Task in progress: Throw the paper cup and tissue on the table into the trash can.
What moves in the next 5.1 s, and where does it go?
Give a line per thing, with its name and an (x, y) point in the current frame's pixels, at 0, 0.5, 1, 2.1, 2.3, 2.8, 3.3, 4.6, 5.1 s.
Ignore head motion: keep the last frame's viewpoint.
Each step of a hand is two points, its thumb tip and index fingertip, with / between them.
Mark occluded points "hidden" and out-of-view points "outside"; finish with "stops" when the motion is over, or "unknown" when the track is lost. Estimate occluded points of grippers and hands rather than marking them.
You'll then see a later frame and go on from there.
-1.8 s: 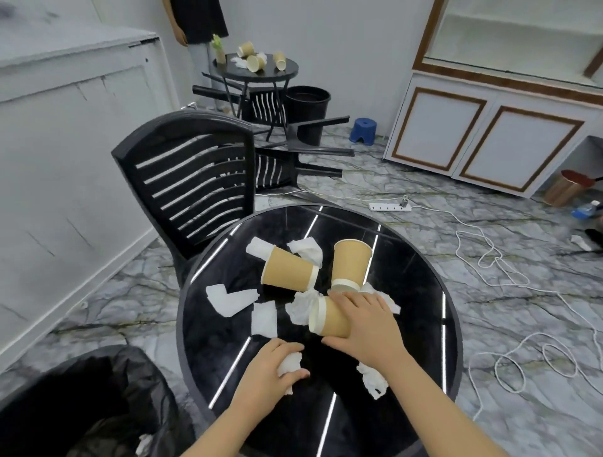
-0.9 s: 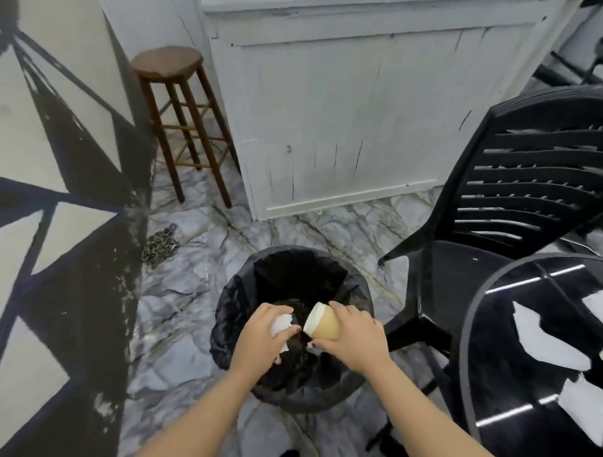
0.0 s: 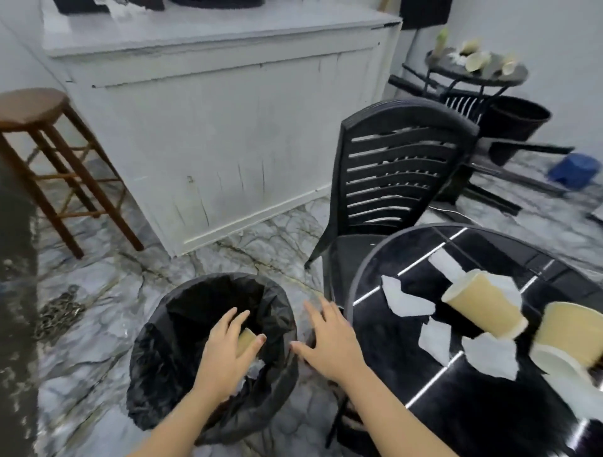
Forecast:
folded white tissue: (435, 340) (435, 340) (435, 340) (437, 352) (385, 328) (205, 335) (199, 355) hidden hidden
wrinkled white tissue: outside outside outside (531, 440) (450, 377) (278, 336) (241, 359) stops
left hand: (261, 333)/(247, 308) (426, 350)/(414, 311) (508, 395)/(474, 340) (434, 372)/(448, 353) (383, 352)/(394, 331) (211, 341)/(213, 324) (203, 354)/(184, 341) (512, 369)/(502, 331) (539, 385)/(549, 353)
right hand: (291, 338)/(305, 295) (469, 375)/(504, 336) outside (523, 434)/(522, 412) (445, 375)/(443, 356) (261, 333)/(258, 322) (225, 362)/(240, 321) (554, 385)/outside (566, 380)/outside

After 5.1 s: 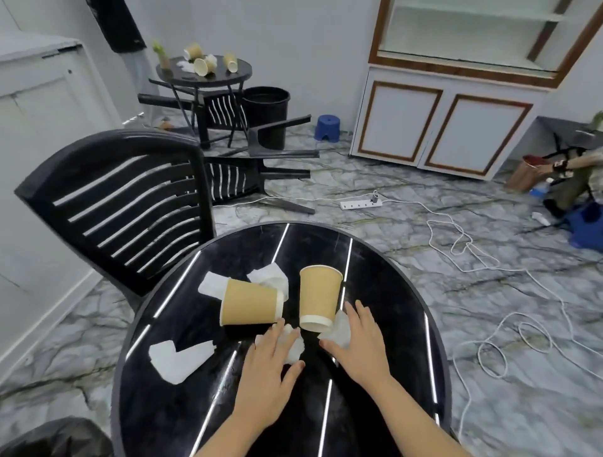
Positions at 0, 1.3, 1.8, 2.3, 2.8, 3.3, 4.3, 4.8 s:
round crumpled white tissue: (288, 345) (255, 410) outside outside outside stops
pointed white tissue: (338, 330) (296, 395) outside outside outside stops
left hand: (302, 359)/(299, 325) (265, 427)/(270, 397) outside outside outside outside (197, 369)/(180, 323) (276, 324)/(257, 277)
right hand: (321, 336)/(348, 298) (293, 401)/(289, 370) outside outside outside outside (261, 343)/(285, 301) (302, 295)/(326, 261)

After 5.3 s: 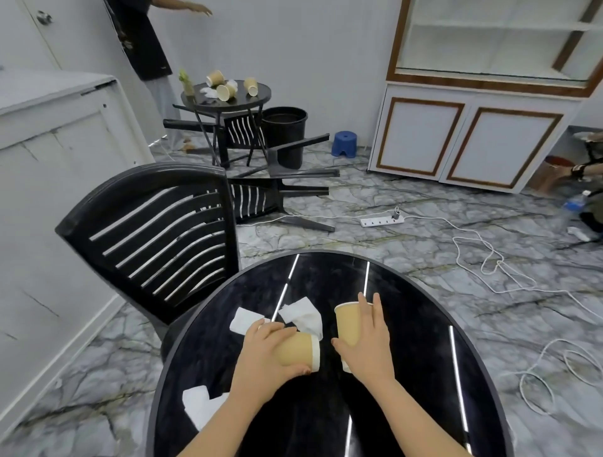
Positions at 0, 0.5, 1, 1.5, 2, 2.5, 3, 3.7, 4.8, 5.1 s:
brown paper cup: (295, 351) (294, 350) (259, 358) outside outside outside outside stops
brown paper cup: (352, 333) (352, 341) (314, 352) (151, 434) outside outside outside stops
left hand: (310, 368)/(297, 326) (311, 367)/(297, 329) (274, 376)/(252, 343) outside outside outside outside outside (253, 383)/(216, 357) (258, 364)/(230, 338)
right hand: (332, 338)/(362, 293) (338, 347)/(362, 299) (301, 366)/(315, 307) outside/(105, 405) outside outside outside outside/(52, 455) (278, 341)/(299, 297) (278, 326)/(296, 288)

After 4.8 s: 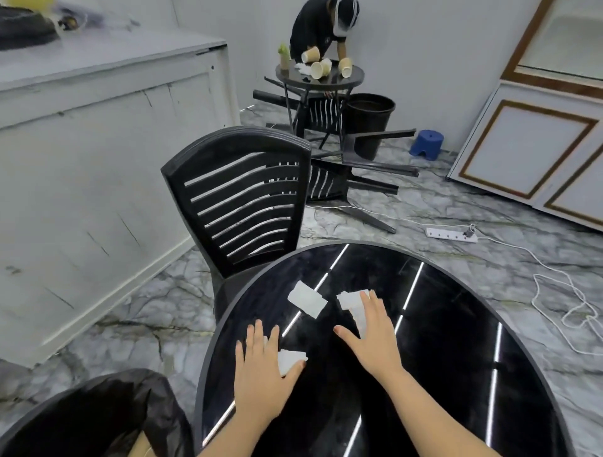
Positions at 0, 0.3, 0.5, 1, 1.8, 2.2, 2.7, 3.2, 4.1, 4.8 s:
L-shaped white tissue: (288, 361) (288, 361) (288, 361) (299, 340) (258, 368) (106, 442) outside outside hidden hidden
creased white tissue: (352, 305) (352, 305) (352, 305) (343, 315) (299, 354) (171, 404) outside outside stops
left hand: (303, 355)/(272, 320) (310, 339)/(287, 307) (308, 337)/(288, 308) (301, 334)/(293, 308) (263, 367)/(267, 348) (107, 437)/(115, 414) outside outside (171, 356)/(152, 319) (282, 335)/(271, 301)
right hand: (334, 324)/(363, 288) (335, 310)/(360, 278) (336, 307)/(357, 281) (349, 316)/(347, 300) (301, 366)/(294, 346) (162, 422)/(145, 413) outside outside/(105, 452) (209, 346)/(238, 304) (301, 320)/(329, 291)

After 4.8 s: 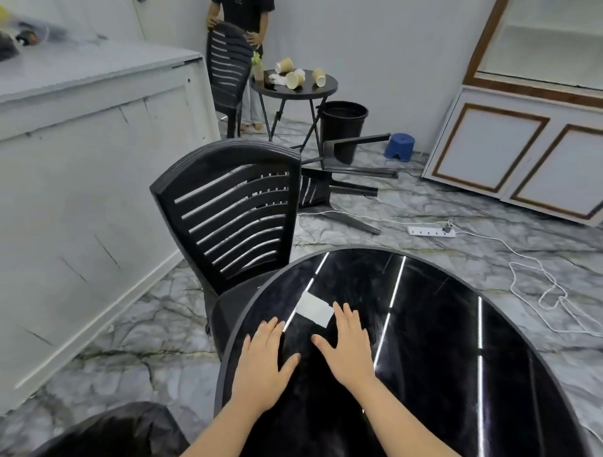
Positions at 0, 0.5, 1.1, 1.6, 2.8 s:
flat rectangular white tissue: (315, 309) (315, 309) (307, 311) (312, 331) outside
left hand: (297, 349)/(280, 315) (298, 356)/(284, 322) (297, 356)/(285, 326) (297, 356)/(284, 325) outside
right hand: (313, 331)/(337, 299) (299, 311)/(315, 282) (304, 312)/(304, 294) (311, 333)/(303, 321) outside

